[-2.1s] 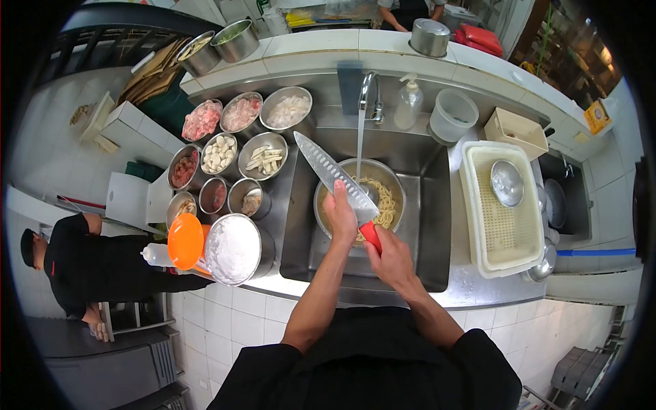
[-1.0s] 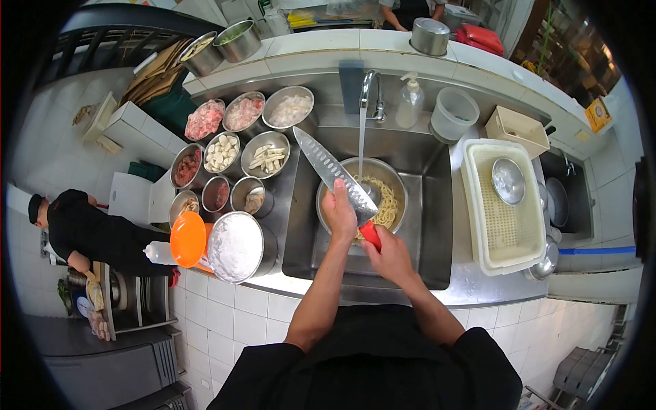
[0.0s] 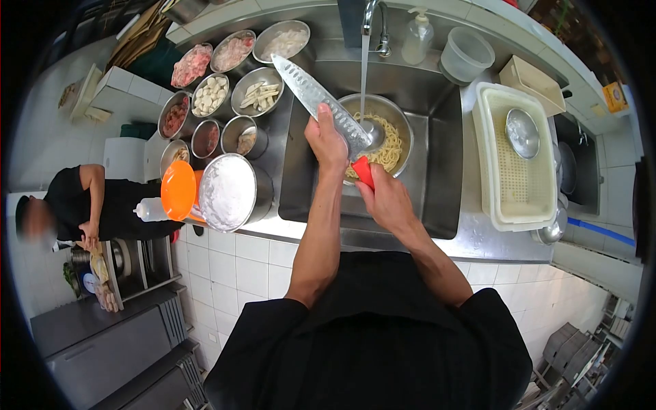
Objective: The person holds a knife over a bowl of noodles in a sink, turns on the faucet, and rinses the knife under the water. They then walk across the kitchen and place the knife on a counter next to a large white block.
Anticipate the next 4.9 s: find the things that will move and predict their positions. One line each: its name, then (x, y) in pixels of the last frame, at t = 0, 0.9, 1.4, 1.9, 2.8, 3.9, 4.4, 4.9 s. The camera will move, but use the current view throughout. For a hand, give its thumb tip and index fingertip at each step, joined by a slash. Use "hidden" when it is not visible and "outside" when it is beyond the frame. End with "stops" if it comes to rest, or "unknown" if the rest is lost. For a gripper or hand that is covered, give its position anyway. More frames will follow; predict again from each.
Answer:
chef's knife with red handle: (335, 117) (321, 115) (321, 115) (326, 112) (354, 125) (411, 152) (397, 163) (392, 168)
left hand: (318, 105)/(335, 107) (301, 104)/(317, 105) (297, 106)/(312, 105) (304, 102)/(320, 101) (357, 120)/(363, 135) (373, 137)/(359, 160) (396, 151)/(396, 149) (388, 160)/(385, 158)
right hand: (358, 184)/(372, 173) (374, 187)/(384, 161) (379, 183)/(386, 162) (378, 183)/(386, 166) (384, 174)/(393, 169) (405, 177)/(409, 181) (400, 188)/(404, 191) (400, 192)/(407, 197)

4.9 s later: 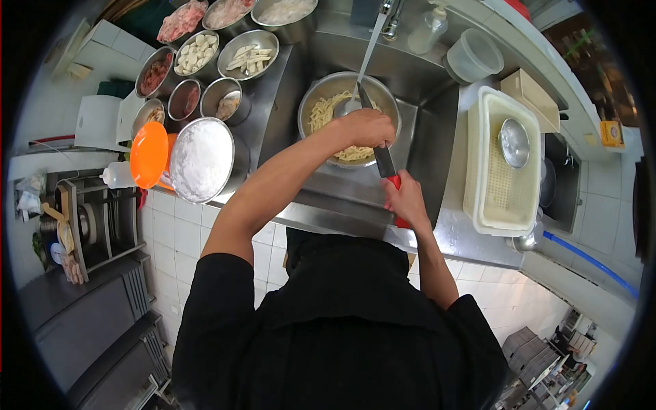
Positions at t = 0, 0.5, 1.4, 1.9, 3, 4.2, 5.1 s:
chef's knife with red handle: (382, 154) (399, 158) (430, 176) (432, 162) (356, 160) (347, 157) (349, 160)
left hand: (380, 145)/(377, 142) (403, 119)/(410, 113) (383, 63)/(372, 67) (366, 85)/(354, 94) (372, 168)/(373, 161) (365, 168)/(364, 159) (368, 171)/(367, 164)
right hand: (387, 180)/(394, 186) (403, 180)/(403, 185) (425, 202)/(428, 189) (426, 200)/(442, 186) (408, 183)/(410, 180) (402, 184)/(399, 174) (398, 183)/(397, 177)

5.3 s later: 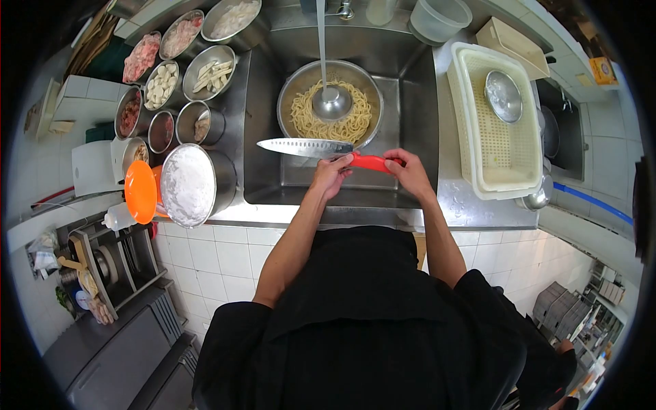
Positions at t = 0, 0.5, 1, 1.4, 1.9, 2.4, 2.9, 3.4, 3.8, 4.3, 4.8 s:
chef's knife with red handle: (330, 151) (329, 151) (328, 151) (328, 151) (329, 150) (331, 150) (331, 150) (336, 137) (371, 135) (418, 152) (425, 173)
left hand: (351, 155)/(353, 152) (346, 154)/(349, 154) (345, 153)/(345, 149) (340, 149)/(344, 151) (341, 149)/(344, 152) (339, 150)/(344, 154) (344, 154)/(347, 157) (329, 147)/(335, 147) (337, 156)/(342, 155) (313, 64)/(318, 65) (327, 68)/(323, 75)
right hand: (387, 163)/(386, 157) (390, 166)/(388, 157) (393, 171)/(390, 152) (392, 169)/(393, 149) (390, 168)/(393, 148) (373, 168)/(377, 151) (368, 173)/(367, 158) (370, 161)/(369, 147) (399, 164)/(403, 151) (421, 183)/(418, 179) (430, 205)/(425, 204)

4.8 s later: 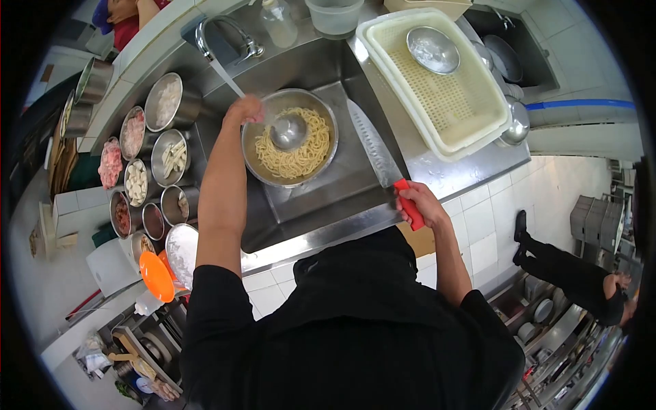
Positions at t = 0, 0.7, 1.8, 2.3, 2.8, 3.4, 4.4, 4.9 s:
chef's knife with red handle: (383, 164) (403, 207) (358, 384) outside outside outside outside outside
left hand: (262, 109)/(262, 115) (232, 104)/(239, 101) (338, 199)/(332, 203) (417, 302)/(411, 300) (425, 313)/(419, 311) (407, 293)/(399, 293) (407, 295)/(404, 291) (378, 280)/(377, 278)
right hand: (402, 192)/(397, 193) (398, 260)/(398, 256) (346, 391)/(351, 391) outside outside outside outside (336, 347)/(334, 346)

